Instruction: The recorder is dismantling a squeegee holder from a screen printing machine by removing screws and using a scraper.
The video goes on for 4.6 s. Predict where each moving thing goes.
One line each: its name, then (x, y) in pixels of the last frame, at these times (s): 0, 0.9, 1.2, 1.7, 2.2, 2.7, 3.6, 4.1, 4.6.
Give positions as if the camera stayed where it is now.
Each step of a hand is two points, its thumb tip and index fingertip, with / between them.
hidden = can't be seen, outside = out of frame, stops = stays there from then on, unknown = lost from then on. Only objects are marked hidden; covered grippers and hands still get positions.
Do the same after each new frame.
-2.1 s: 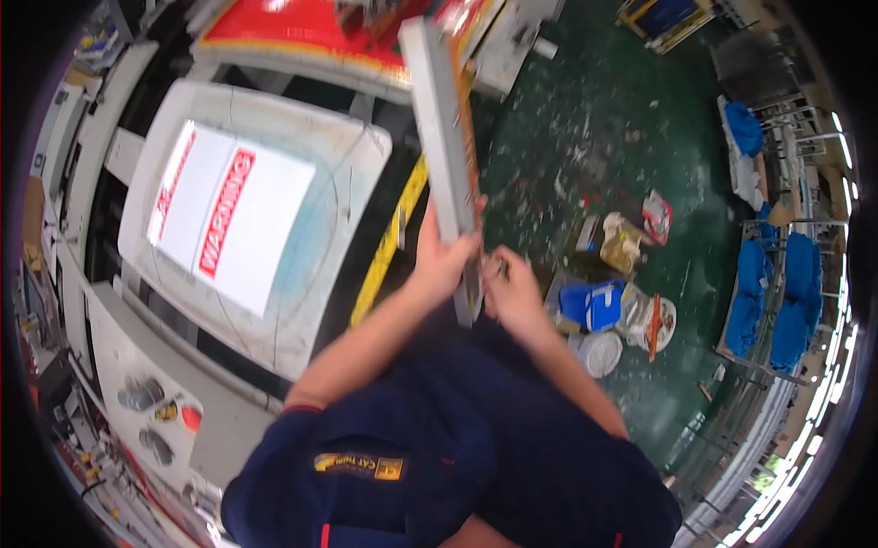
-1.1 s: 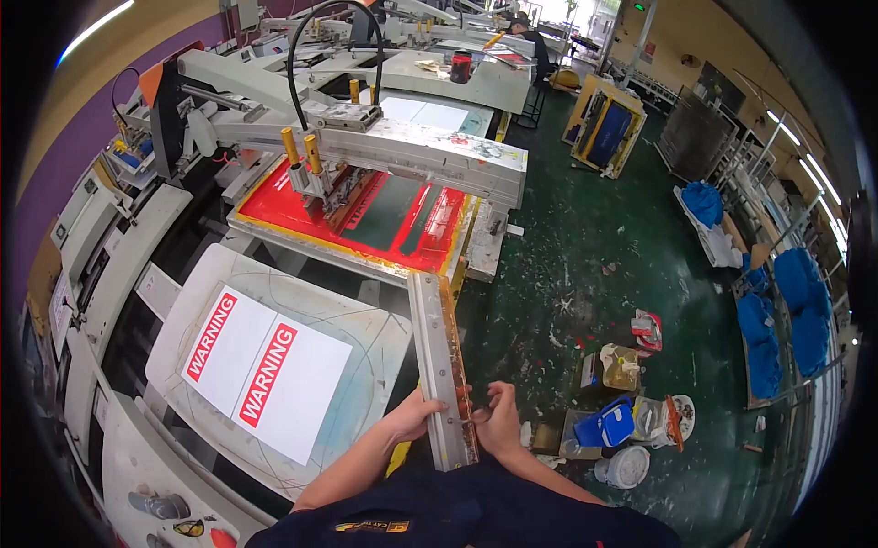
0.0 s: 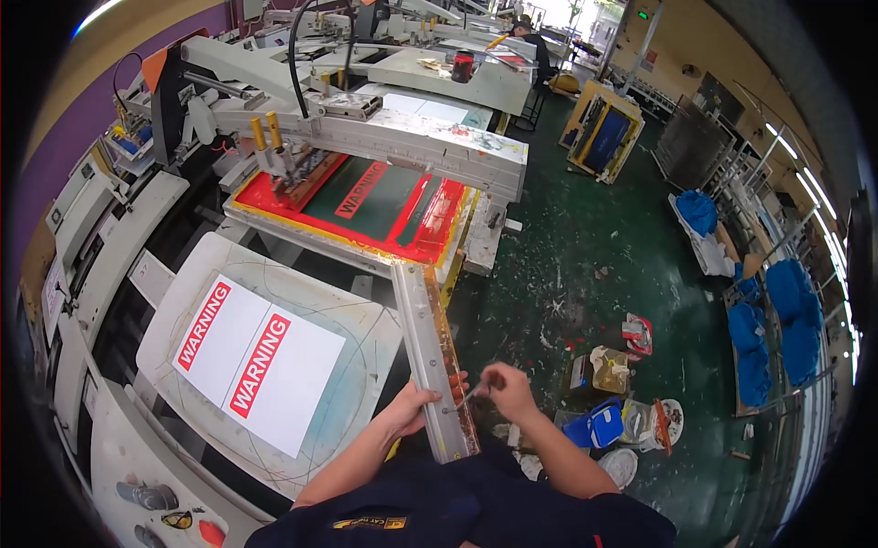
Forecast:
aluminum squeegee holder: (429, 363) (420, 366) (419, 357) (347, 344) (337, 346) (332, 361) (305, 378) (313, 384) (345, 378)
orange rubber squeegee blade: (450, 356) (438, 352) (437, 348) (374, 321) (363, 321) (361, 326) (322, 339) (335, 345) (353, 324)
metal hex key: (471, 393) (454, 441) (473, 451) (470, 435) (464, 433) (460, 417) (484, 428) (457, 429) (464, 394)
left hand: (441, 396)/(452, 367) (437, 404)/(448, 373) (436, 408)/(445, 370) (394, 378)/(381, 321) (384, 381)/(370, 320) (390, 396)/(367, 322) (348, 408)/(335, 322) (370, 415)/(348, 338) (411, 394)/(372, 313)
right hand: (474, 391)/(480, 376) (454, 420)/(459, 433) (471, 420)/(478, 432) (460, 416)/(469, 431) (455, 416)/(466, 428) (450, 420)/(465, 422) (485, 431)/(481, 433) (457, 435)/(472, 436) (466, 397)/(477, 402)

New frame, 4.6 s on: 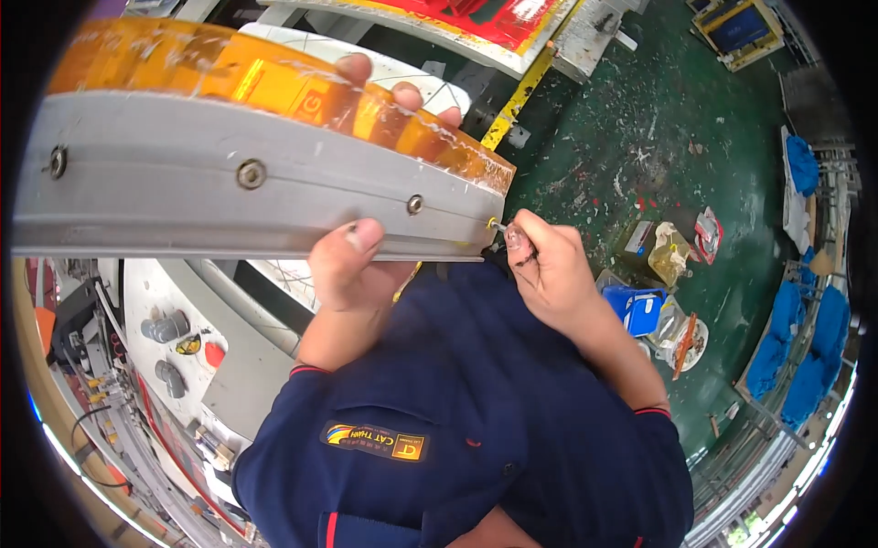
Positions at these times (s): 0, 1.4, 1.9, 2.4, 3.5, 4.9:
aluminum squeegee holder: (247, 189) (612, 155) (593, 93) (515, 106) (358, 123) (357, 125)
orange rubber squeegee blade: (274, 79) (634, 133) (624, 90) (555, 109) (403, 120) (406, 115)
metal hex key: (505, 230) (645, 220) (615, 247) (559, 245) (479, 283) (492, 306)
left hand: (366, 235)/(347, 63) (634, 169)/(620, 159) (615, 121)/(619, 97) (545, 117)/(549, 74) (348, 148)/(410, 77) (358, 154)/(401, 72)
right hand: (506, 236)/(521, 249) (647, 253)/(660, 255) (611, 256)/(614, 243) (553, 259)/(559, 258) (462, 290)/(455, 265) (470, 316)/(481, 288)

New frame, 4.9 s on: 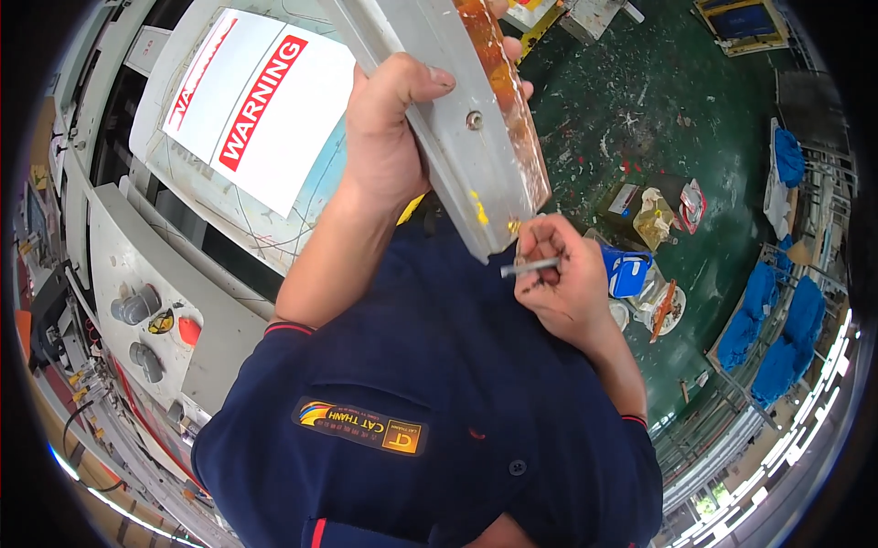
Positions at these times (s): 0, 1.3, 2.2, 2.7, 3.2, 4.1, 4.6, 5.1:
aluminum squeegee holder: (409, 30) outside (606, 44) (587, 84) (616, 46) (743, 87) (754, 82) (753, 79)
orange rubber squeegee blade: (480, 27) outside (647, 66) (633, 97) (643, 63) (751, 94) stops
metal hex key: (532, 266) (572, 283) (586, 277) (596, 256) (617, 274) (708, 203) (722, 224) (725, 206)
left hand: (432, 57)/outside (533, 82)/outside (639, 134)/(623, 56) (607, 180)/(617, 93) (645, 112)/(627, 64) (756, 142)/(731, 92) (760, 129)/(739, 88) (760, 126)/(737, 84)
right hand: (505, 276)/(520, 244) (550, 270)/(570, 247) (588, 260)/(594, 246) (589, 246)/(604, 233) (616, 251)/(621, 238) (709, 210)/(711, 193) (719, 223)/(723, 216) (722, 212)/(723, 199)

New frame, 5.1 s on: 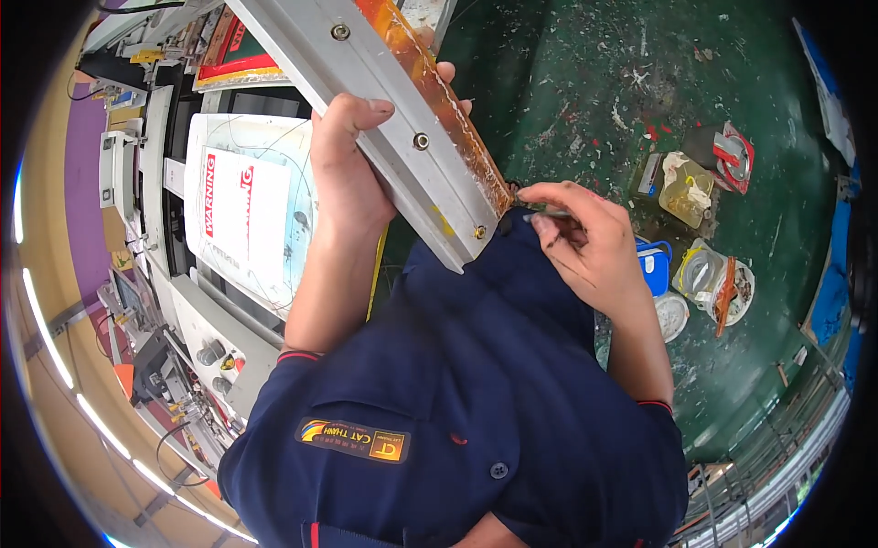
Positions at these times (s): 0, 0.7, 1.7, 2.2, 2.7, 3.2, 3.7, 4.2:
aluminum squeegee holder: (327, 48) (299, 69) (227, 224) (257, 337) (270, 361) (250, 360) (302, 307) (394, 276)
orange rubber squeegee blade: (388, 25) (346, 44) (220, 228) (237, 371) (242, 368) (312, 339) (535, 234) (646, 254)
metal hex key: (543, 212) (475, 230) (276, 268) (246, 377) hidden hidden hidden hidden
left hand: (371, 102)/(403, 32) (336, 117)/(370, 51) (242, 287)/(263, 215) (279, 346)/(288, 329) (271, 399)/(278, 378) (252, 379)/(254, 362) (300, 332)/(309, 308) (387, 301)/(401, 277)
right hand: (536, 226)/(534, 204) (479, 239)/(478, 230) (271, 280)/(284, 280) (241, 375)/(246, 366) (290, 400)/(286, 395) (336, 386)/(379, 367) (603, 297)/(591, 294) (667, 309)/(660, 293)

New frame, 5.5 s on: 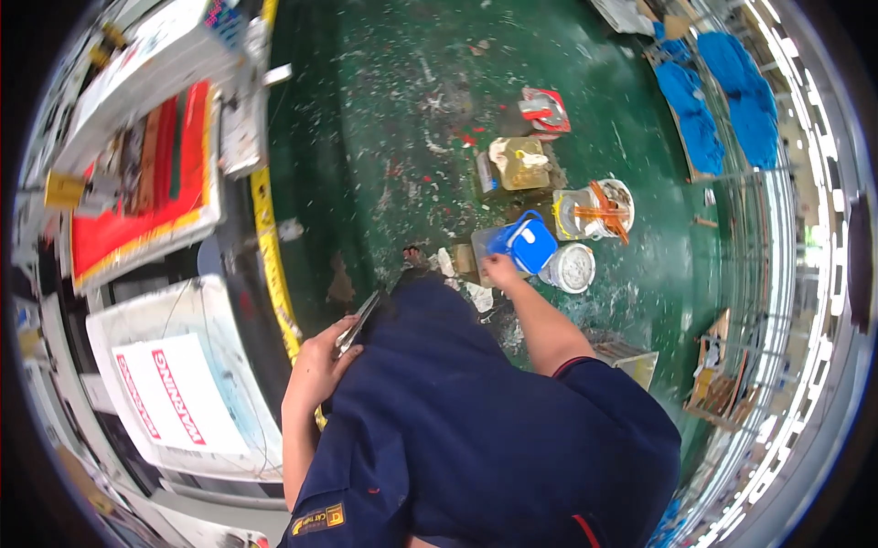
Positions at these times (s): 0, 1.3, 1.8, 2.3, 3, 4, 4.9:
aluminum squeegee holder: (357, 323) (264, 433) (256, 436) (254, 432) (260, 429) (368, 351) (248, 476)
left hand: (361, 353)/(355, 324) (271, 459)/(274, 452) (247, 462)/(250, 454) (251, 463)/(248, 451) (288, 455)/(274, 447) (390, 371)/(376, 361) (183, 492)/(185, 477)
right hand: (477, 260)/(479, 261) (342, 337)/(349, 331) (325, 344)/(332, 337) (337, 341)/(329, 335) (389, 328)/(390, 323) (542, 235)/(551, 234) (297, 322)/(309, 323)

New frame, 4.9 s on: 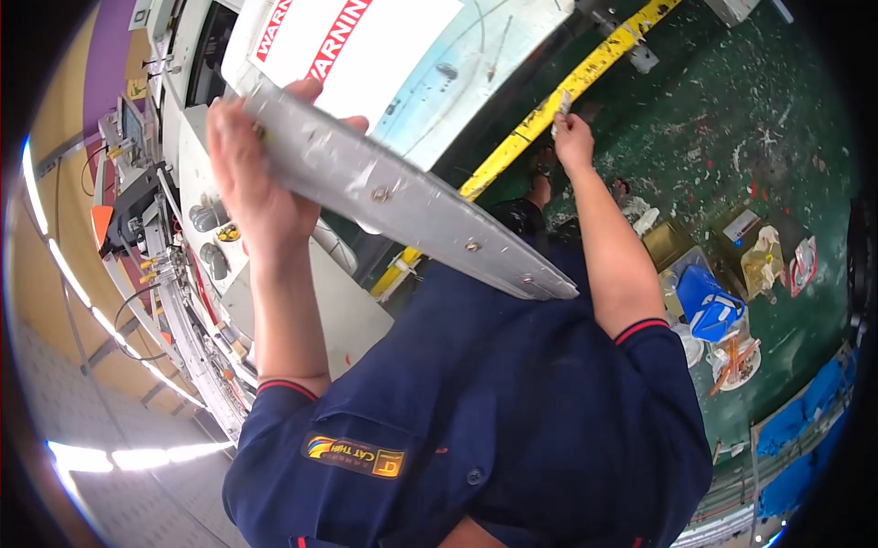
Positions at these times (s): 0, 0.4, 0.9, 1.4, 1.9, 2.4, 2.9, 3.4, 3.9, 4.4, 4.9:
aluminum squeegee holder: (381, 199) (518, 137) (696, 279) (734, 297) (751, 304) (750, 301) (750, 297) (750, 304) (745, 296) (741, 284) (737, 278)
small metal scraper: (562, 112) (675, 237) (805, 290) (855, 240) (838, 283) (844, 282) (810, 326) (813, 315) (739, 386) (733, 378) (767, 329)
left hand: (225, 118)/(262, 98) outside (755, 209)/(738, 234) (784, 235)/(763, 266) (797, 250)/(777, 275) (796, 244)/(776, 268) (791, 234)/(772, 277) (796, 240)/(776, 277) (788, 227)/(777, 266) (776, 218)/(770, 261) (752, 247)/(743, 277)
right hand: (557, 114)/(561, 127) (662, 241)/(645, 246) (791, 283)/(777, 276) unknown

